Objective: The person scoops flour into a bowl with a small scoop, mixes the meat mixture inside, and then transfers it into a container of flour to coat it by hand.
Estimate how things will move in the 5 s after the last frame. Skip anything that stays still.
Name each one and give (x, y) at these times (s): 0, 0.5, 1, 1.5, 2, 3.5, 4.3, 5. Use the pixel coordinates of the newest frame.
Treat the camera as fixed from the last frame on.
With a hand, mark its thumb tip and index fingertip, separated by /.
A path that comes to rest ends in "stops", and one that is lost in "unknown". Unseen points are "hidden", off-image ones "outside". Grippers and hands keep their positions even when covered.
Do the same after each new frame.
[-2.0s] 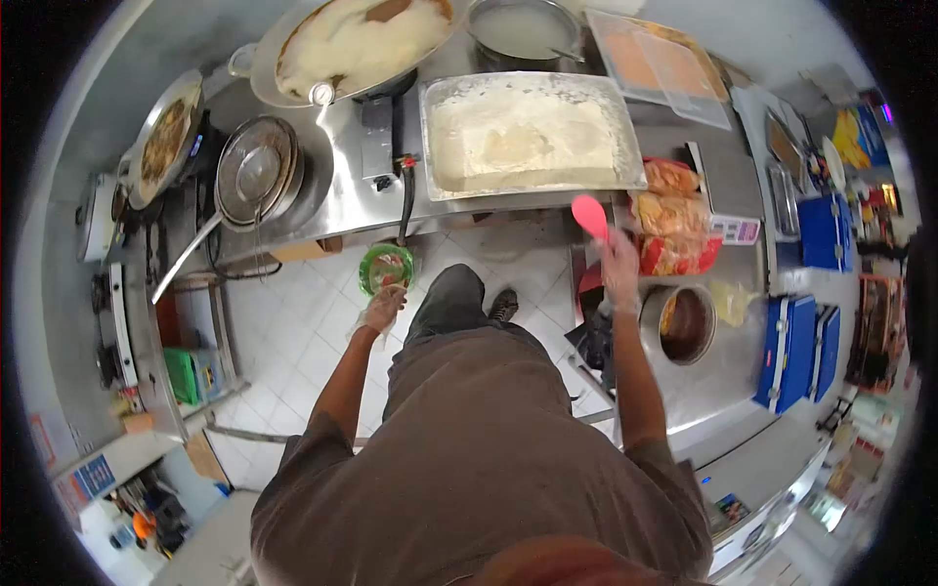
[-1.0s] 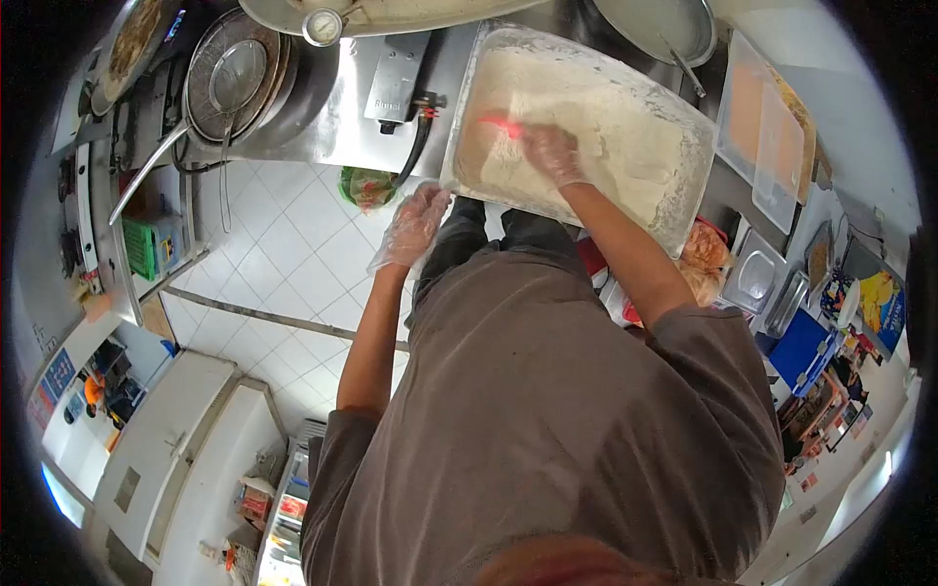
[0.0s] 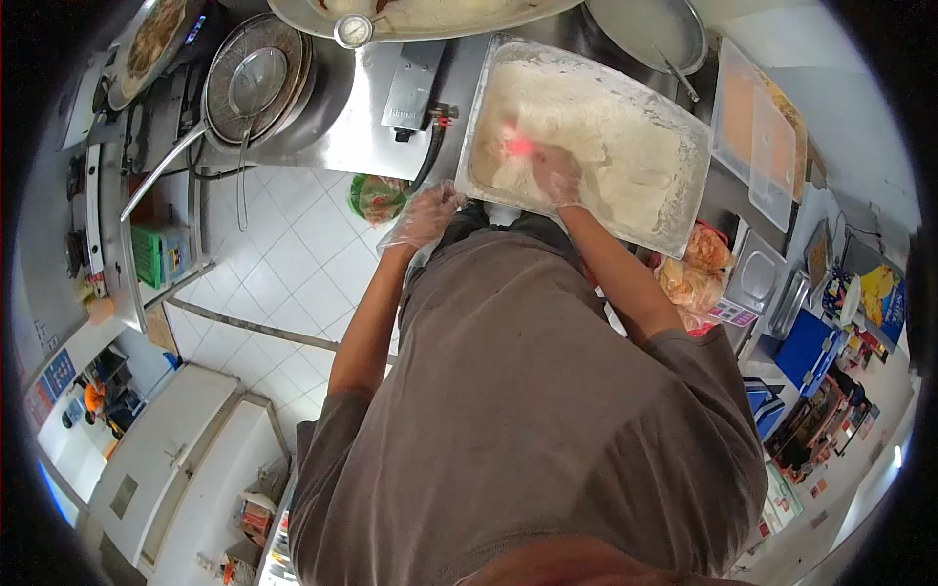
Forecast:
pink plastic scoop: (517, 145) (514, 154) (510, 153) (508, 158) (501, 157) (562, 160) (674, 334) (645, 368)
left hand: (465, 196)/(458, 199) (457, 199)/(451, 197) (460, 199)/(460, 189) (462, 197)/(456, 196) (472, 198)/(471, 188) (452, 177)/(454, 189) (589, 261)/(579, 261) (608, 298)/(594, 292)
right hand: (533, 154)/(532, 146) (530, 158)/(536, 154) (531, 160)/(531, 154) (520, 164)/(518, 154) (513, 169)/(511, 160) (567, 174)/(566, 166) (671, 357)/(670, 346) (639, 381)/(639, 378)

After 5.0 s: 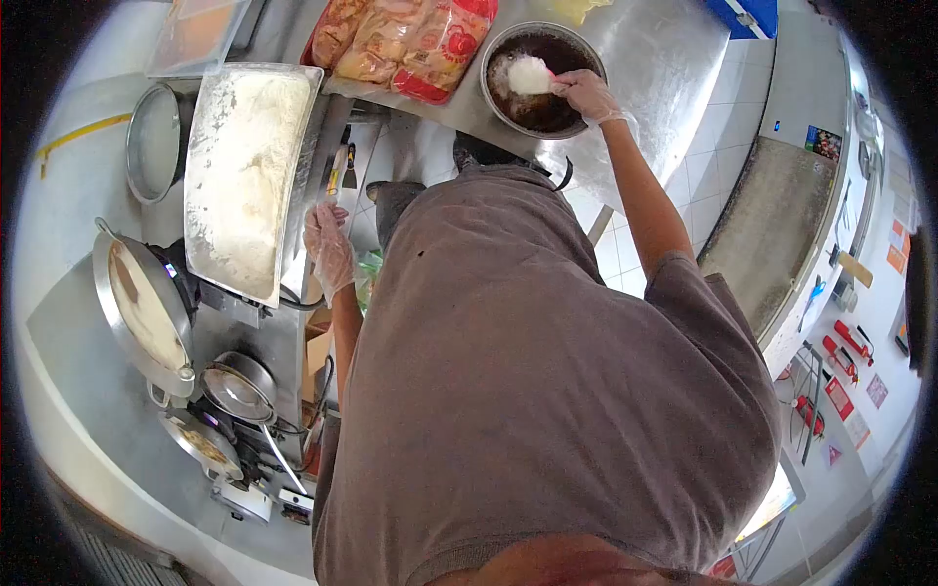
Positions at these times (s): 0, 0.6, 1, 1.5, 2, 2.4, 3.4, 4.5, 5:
pink plastic scoop: (533, 76) (560, 90) (535, 82) (548, 85) (551, 63) (556, 74) (613, 70) (131, 163) (168, 152)
round metal mixing bowl with meat mixture: (542, 81) (542, 81) (542, 81) (542, 81) (542, 81) (542, 81) (545, 80) (217, 246) (229, 241)
left hand: (323, 206)/(336, 206) (323, 211)/(337, 209) (324, 211)/(337, 211) (330, 214)/(343, 213) (328, 217)/(342, 217) (327, 208)/(339, 207) (517, 98)/(513, 122) (243, 292)/(251, 281) (250, 269)/(262, 259)
right hand: (551, 89)/(554, 84) (574, 92)/(581, 89) (555, 85)/(557, 79) (571, 82)/(572, 78) (574, 66)/(575, 65) (577, 70)/(580, 64) (590, 100)/(603, 103) (135, 143)/(137, 135) (164, 137)/(163, 131)

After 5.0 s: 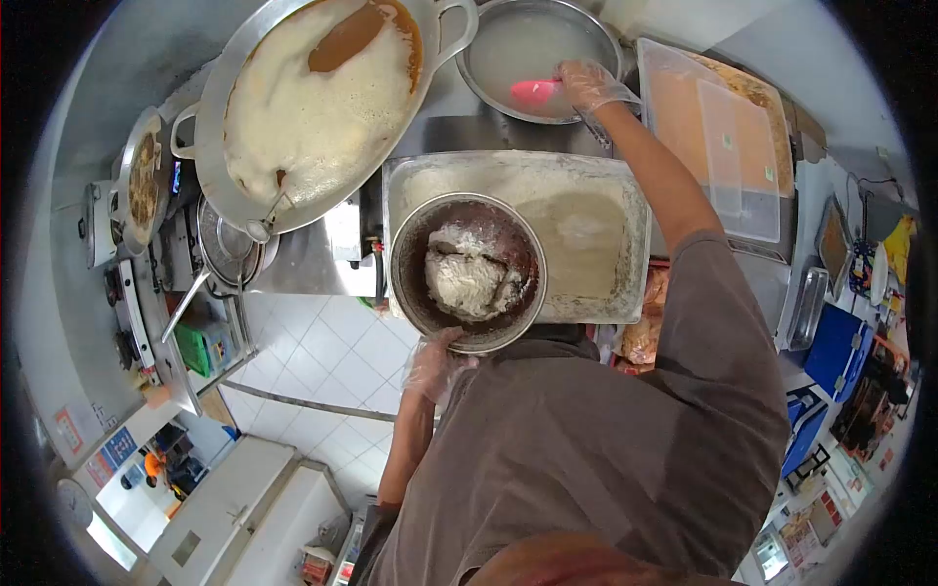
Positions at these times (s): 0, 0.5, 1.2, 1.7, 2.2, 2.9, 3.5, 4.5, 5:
pink plastic scoop: (535, 91) (530, 95) (530, 139) (502, 261) (508, 337) (597, 452) (611, 478) (612, 461) (613, 461)
round metal mixing bowl with meat mixture: (467, 272) (469, 269) (501, 249) (504, 287) (513, 348) (589, 442) (612, 470) (603, 452) (606, 450)
left hand: (462, 338)/(468, 334) (478, 346)/(477, 332) (486, 303)/(501, 306) (476, 330)/(489, 335) (473, 376)/(481, 379) (551, 442)/(548, 441) (596, 463)/(587, 461) (590, 438)/(593, 427) (585, 437)/(592, 423)
right hand: (558, 87)/(562, 80) (561, 97)/(562, 87) (563, 119)/(562, 114) (538, 239)/(537, 230) (547, 331)/(548, 326) (607, 469)/(614, 465) (608, 492)/(610, 490) (608, 476)/(607, 475) (610, 475)/(606, 474)

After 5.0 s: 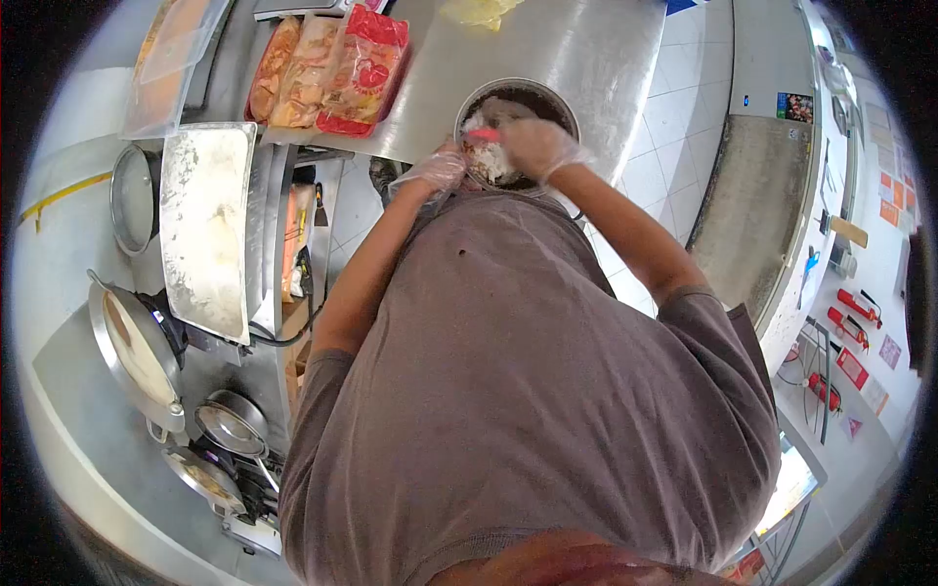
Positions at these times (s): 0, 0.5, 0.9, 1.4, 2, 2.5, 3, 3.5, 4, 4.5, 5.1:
pink plastic scoop: (485, 133) (491, 124) (499, 141) (505, 163) (513, 165) (492, 149) (487, 132) (483, 133) (489, 152) (495, 149) (490, 158)
right hand: (513, 140)/(519, 146) (518, 126)/(526, 123) (523, 142)/(527, 142) (517, 154)/(533, 149) (524, 154)/(535, 146) (501, 148)/(522, 137) (508, 143)/(515, 144) (510, 139)/(514, 139) (518, 156)/(523, 154) (521, 151)/(526, 150) (515, 159)/(518, 154)

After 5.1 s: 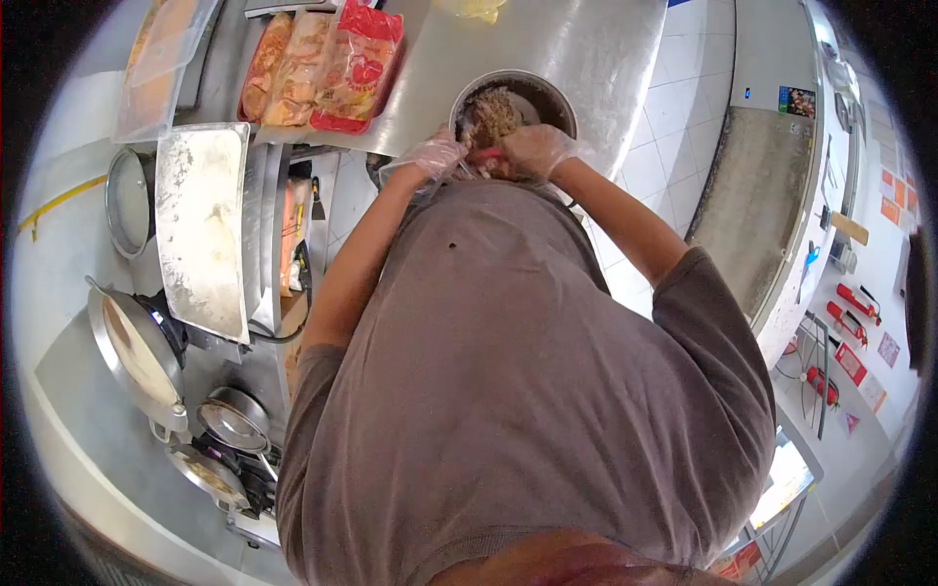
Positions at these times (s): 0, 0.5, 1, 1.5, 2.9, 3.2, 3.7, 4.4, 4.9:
pink plastic scoop: (487, 154) (495, 114) (500, 103) (527, 121) (513, 160) (504, 128) (482, 158) (521, 127) (516, 109)
right hand: (512, 155)/(516, 150) (519, 122)/(524, 121) (528, 110)/(536, 112) (533, 143)/(529, 134) (529, 165)/(525, 161) (516, 144)/(514, 143) (498, 153)/(509, 153) (540, 122)/(549, 124) (534, 109)/(544, 106)

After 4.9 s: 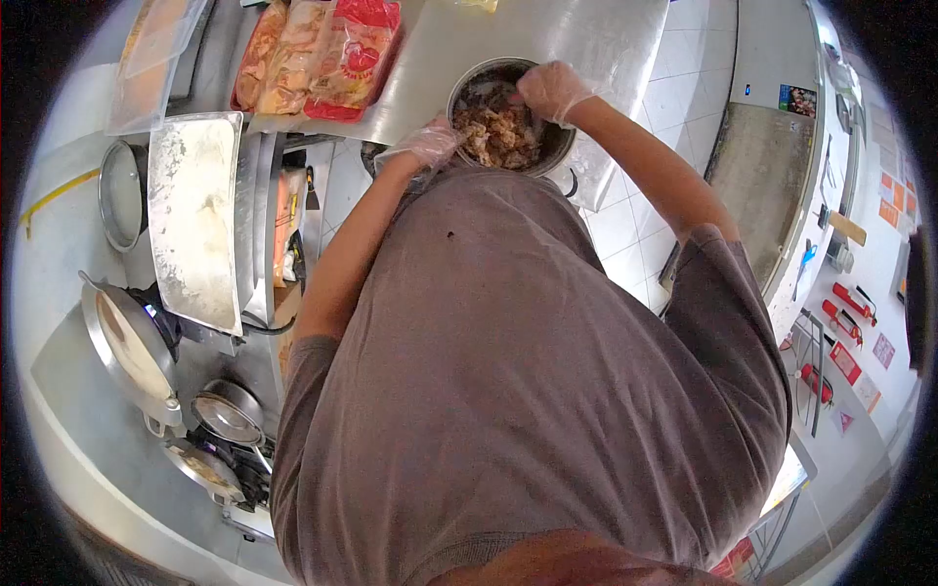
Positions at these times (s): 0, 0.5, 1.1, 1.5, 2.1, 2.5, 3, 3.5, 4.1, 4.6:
pink plastic scoop: (514, 98) (499, 143) (533, 101) (529, 118) (483, 121) (529, 123) (486, 135) (489, 90) (494, 148) (505, 150)
left hand: (448, 143)/(450, 137) (456, 148)/(453, 128) (463, 147)/(463, 135) (455, 148)/(455, 124) (453, 145)/(457, 134) (453, 139)/(452, 117) (458, 139)/(454, 121) (450, 133)/(457, 131) (450, 139)/(452, 120) (461, 144)/(460, 137)
right hand: (533, 99)/(543, 96) (503, 156)/(507, 146) (556, 110)/(551, 112) (553, 126)/(561, 123) (490, 130)/(483, 132) (554, 122)/(562, 119) (504, 141)/(500, 138) (508, 105)/(516, 107) (524, 145)/(531, 140) (526, 141)/(540, 138)

